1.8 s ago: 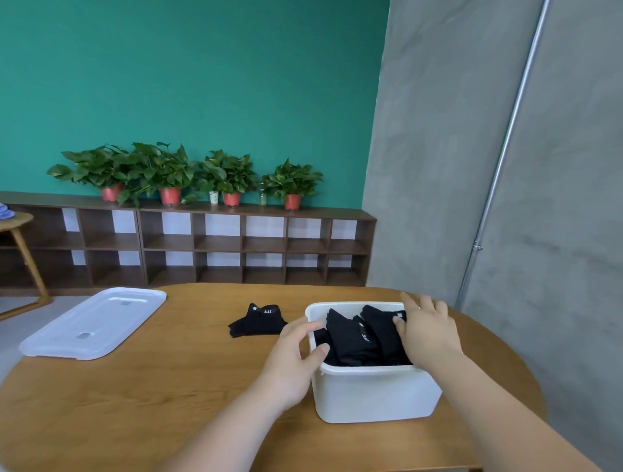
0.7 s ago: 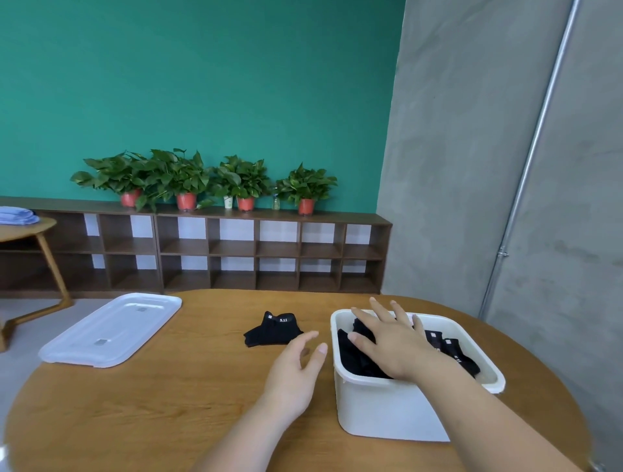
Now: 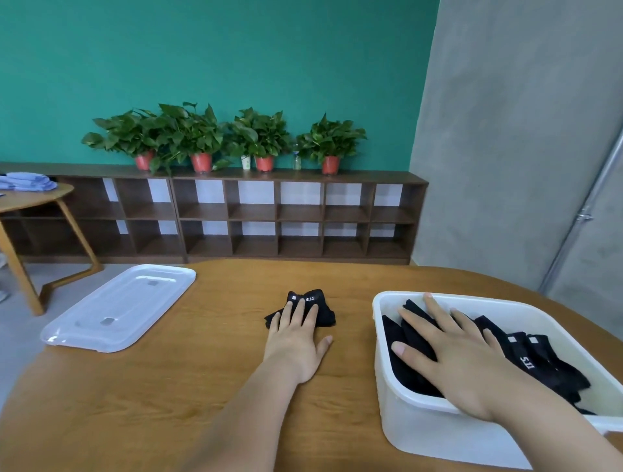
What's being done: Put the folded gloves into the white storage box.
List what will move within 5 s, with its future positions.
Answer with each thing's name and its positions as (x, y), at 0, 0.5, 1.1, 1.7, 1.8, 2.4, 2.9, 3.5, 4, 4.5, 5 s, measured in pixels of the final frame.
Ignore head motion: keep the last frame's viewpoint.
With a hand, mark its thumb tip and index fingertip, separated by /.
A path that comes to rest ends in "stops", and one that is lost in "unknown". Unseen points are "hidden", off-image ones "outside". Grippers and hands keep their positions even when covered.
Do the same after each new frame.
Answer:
folded black glove with white logo: (304, 308) (302, 333) (305, 410) (316, 388) (337, 362) (479, 293) (482, 317) (446, 336) (462, 321) stops
left hand: (330, 330)/(313, 298) (328, 349)/(318, 326) (307, 403)/(300, 392) (303, 394)/(317, 367) (328, 370)/(336, 342) (432, 331)/(435, 292) (456, 363)/(434, 314) (444, 359)/(425, 313) (407, 349)/(394, 303) (228, 418)/(228, 380) (113, 432)/(109, 401)
right hand: (399, 342)/(402, 305) (396, 342)/(401, 305) (422, 325)/(414, 329) (419, 360)/(406, 346) (410, 361)/(405, 331) (514, 296)/(516, 274) (512, 312)/(501, 311) (449, 347)/(437, 315) (452, 324)/(445, 298) (279, 368)/(274, 344) (262, 429)/(267, 388)

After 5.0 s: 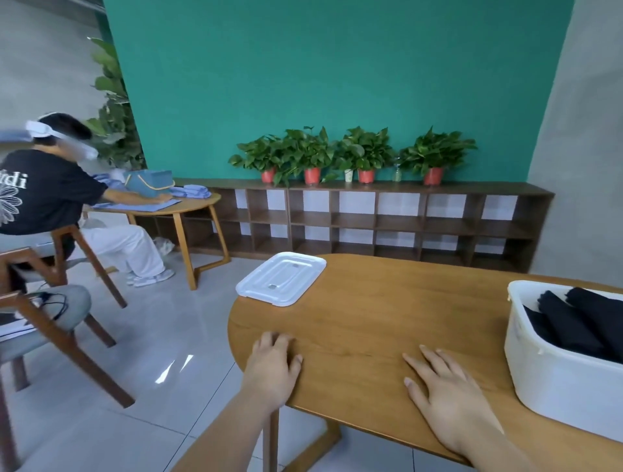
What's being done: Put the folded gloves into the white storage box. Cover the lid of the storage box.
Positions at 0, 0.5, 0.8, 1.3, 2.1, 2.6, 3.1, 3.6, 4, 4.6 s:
white plastic storage box lid: (282, 277) (282, 277) (286, 280) (350, 300) (399, 338) (388, 342) (412, 314) (552, 306) outside (619, 332)
left hand: (300, 351)/(292, 333) (317, 316)/(291, 297) (318, 320)/(296, 299) (342, 349)/(328, 326) (346, 355)/(339, 353) (332, 354)/(334, 336) (344, 285)/(333, 243) (454, 248)/(448, 204) (549, 266)/(530, 232) (570, 310)/(526, 278)
right hand: (409, 369)/(406, 345) (409, 369)/(406, 344) (407, 369)/(405, 345) (410, 372)/(415, 340) (426, 382)/(421, 358) (433, 384)/(428, 357) (489, 295)/(487, 260) outside outside outside

